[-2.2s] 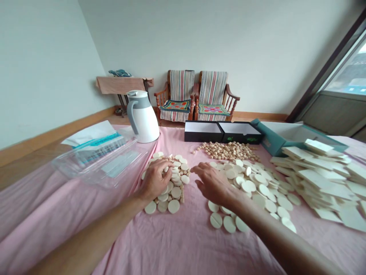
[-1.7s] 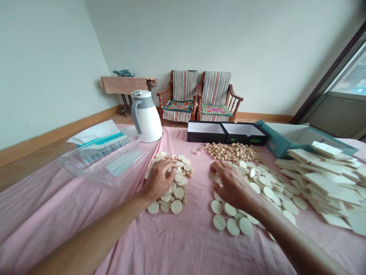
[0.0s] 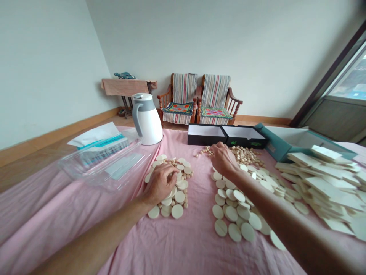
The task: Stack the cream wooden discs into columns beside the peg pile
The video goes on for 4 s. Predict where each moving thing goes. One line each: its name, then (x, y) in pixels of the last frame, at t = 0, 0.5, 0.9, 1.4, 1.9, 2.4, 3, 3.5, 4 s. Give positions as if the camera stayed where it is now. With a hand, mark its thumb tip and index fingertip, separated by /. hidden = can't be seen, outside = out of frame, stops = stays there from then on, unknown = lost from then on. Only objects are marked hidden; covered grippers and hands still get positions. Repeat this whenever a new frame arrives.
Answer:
left hand: (175, 174)/(180, 174) (175, 174)/(180, 174) (175, 174)/(180, 173) (175, 174)/(180, 174) (176, 173)/(180, 173) (176, 173)/(180, 173) (175, 174)/(180, 174) (177, 169)/(182, 167) (189, 172)/(191, 171)
right hand: (214, 155)/(211, 154) (203, 169)/(199, 170) (203, 167)/(201, 165) (211, 163)/(208, 162) (190, 175)/(191, 176) (192, 178)/(192, 175) (212, 162)/(211, 161) (248, 163)/(248, 165) (253, 164)/(251, 166)

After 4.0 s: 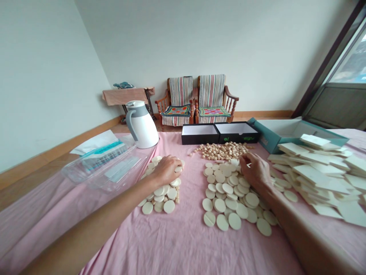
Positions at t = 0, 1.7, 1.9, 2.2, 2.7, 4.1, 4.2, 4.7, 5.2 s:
cream wooden disc: (178, 169) (181, 165) (186, 167) (194, 172) stops
right hand: (241, 158)/(240, 161) (239, 159)/(239, 163) (239, 159)/(239, 163) (239, 160)/(239, 163) (239, 160)/(238, 163) (184, 172)/(180, 170) (191, 166)/(186, 165) (182, 170)/(176, 168) (184, 170)/(182, 171)

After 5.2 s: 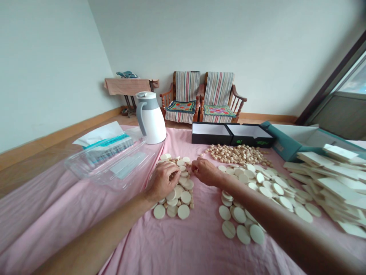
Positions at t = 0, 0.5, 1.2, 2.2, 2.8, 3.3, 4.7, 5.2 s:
left hand: (180, 172)/(181, 175) (181, 171)/(181, 175) (180, 171)/(181, 175) (179, 169)/(180, 172) (177, 167)/(178, 172) (177, 167)/(178, 172) (173, 163)/(176, 165) (193, 188)/(194, 182)
right hand: (197, 171)/(194, 172) (198, 162)/(194, 160) (210, 151)/(207, 151) (214, 175)/(209, 171) (195, 173)/(188, 170) (211, 154)/(206, 152) (189, 175)/(186, 176) (236, 168)/(233, 170)

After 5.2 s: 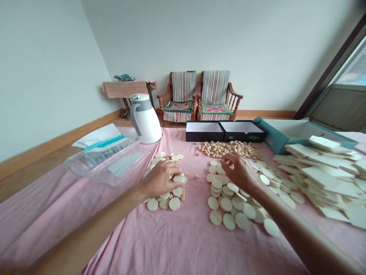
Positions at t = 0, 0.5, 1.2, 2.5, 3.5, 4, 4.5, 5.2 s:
small wooden bead: (196, 176) (196, 176) (196, 176) (193, 161) hidden hidden hidden hidden
left hand: (182, 182)/(184, 177) (178, 180)/(183, 172) (176, 171)/(176, 173) (194, 164)/(197, 165) (173, 151)/(169, 157) (186, 162)/(183, 164) (184, 156)/(182, 161) (199, 167)/(200, 167)
right hand: (224, 162)/(221, 164) (228, 167)/(224, 166) (232, 164)/(228, 162) (236, 162)/(232, 165) (234, 165)/(230, 166) (233, 166)/(230, 168) (234, 165)/(229, 165) (207, 189)/(207, 185)

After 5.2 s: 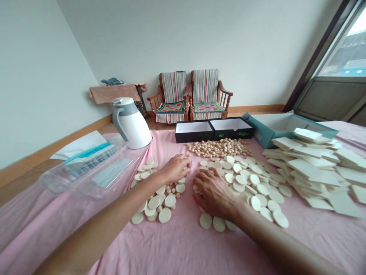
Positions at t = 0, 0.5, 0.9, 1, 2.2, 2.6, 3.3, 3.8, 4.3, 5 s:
handful of cream wooden discs: (188, 166) (204, 165) (215, 165) (218, 165) hidden hidden hidden hidden hidden hidden
left hand: (189, 169)/(190, 169) (200, 178)/(204, 166) (211, 176)/(220, 161) (210, 176)/(219, 161) (166, 176)/(170, 172) (165, 176)/(170, 173) (166, 176)/(170, 173) stops
right hand: (196, 192)/(196, 188) (224, 179)/(221, 180) (222, 171)/(224, 168) (224, 167)/(223, 164) (233, 154)/(225, 157) (245, 157)/(239, 161) (247, 156)/(243, 159) (233, 153)/(227, 154) (223, 167)/(221, 168) (232, 157)/(222, 160)

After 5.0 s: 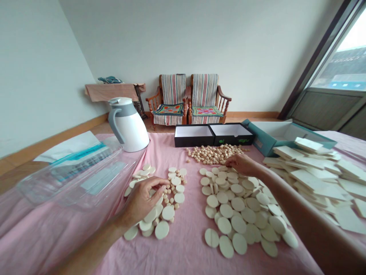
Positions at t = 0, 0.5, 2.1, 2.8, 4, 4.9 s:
left hand: (165, 186)/(170, 184) (164, 188)/(169, 186) (163, 189)/(169, 186) (164, 185)/(169, 183) (178, 177)/(183, 171) (142, 168)/(145, 164)
right hand: (234, 165)/(223, 167) (237, 157)/(228, 159) (226, 161)/(220, 165) (220, 182)/(215, 186) (236, 169)/(231, 169) (206, 175)/(199, 174)

